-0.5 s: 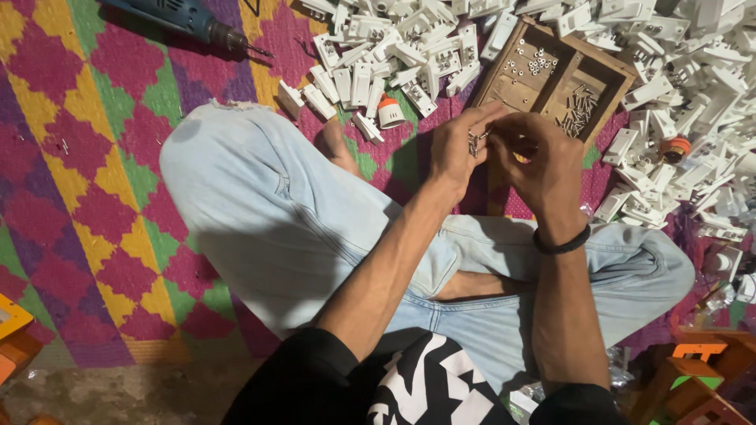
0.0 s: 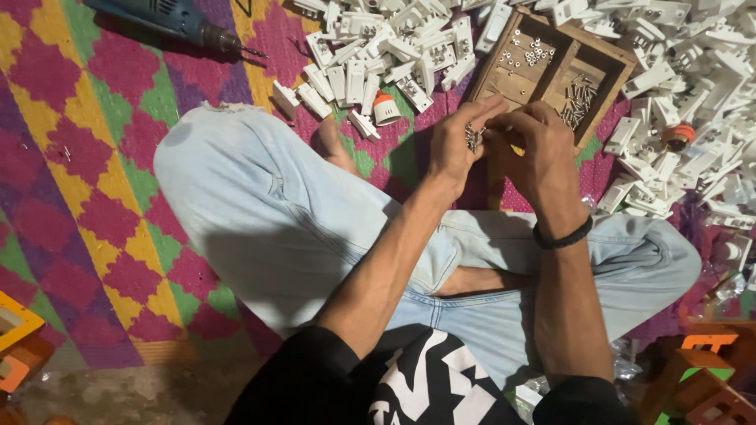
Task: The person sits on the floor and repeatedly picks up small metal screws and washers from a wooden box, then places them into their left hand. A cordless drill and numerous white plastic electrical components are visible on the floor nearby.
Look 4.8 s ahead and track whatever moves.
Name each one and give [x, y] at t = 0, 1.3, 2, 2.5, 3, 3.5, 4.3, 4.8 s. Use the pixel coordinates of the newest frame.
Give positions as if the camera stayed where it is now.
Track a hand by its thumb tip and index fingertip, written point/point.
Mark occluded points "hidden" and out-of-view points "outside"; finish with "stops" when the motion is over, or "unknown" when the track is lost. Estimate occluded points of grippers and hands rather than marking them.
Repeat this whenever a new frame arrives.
right hand: [489, 138]/[496, 121] [514, 109]/[550, 98] [514, 112]/[548, 105] [522, 102]/[558, 97] [541, 112]/[564, 103] [500, 129]/[505, 116] [507, 122]/[511, 111] [517, 119]/[519, 109]

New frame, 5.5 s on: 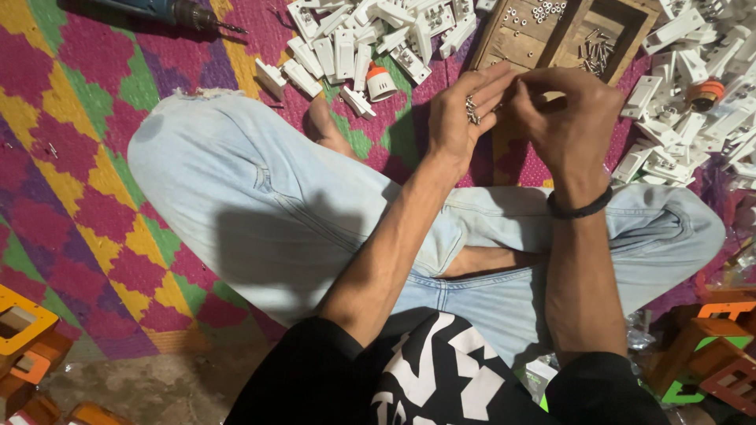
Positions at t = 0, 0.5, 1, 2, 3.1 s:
left hand: [477, 74]/[504, 64] [463, 64]/[501, 59] [461, 69]/[497, 63] [466, 68]/[499, 56] [453, 70]/[491, 63]
right hand: [525, 84]/[529, 77] [523, 86]/[526, 72] [525, 77]/[528, 68] [502, 99]/[506, 84] [516, 68]/[559, 48]

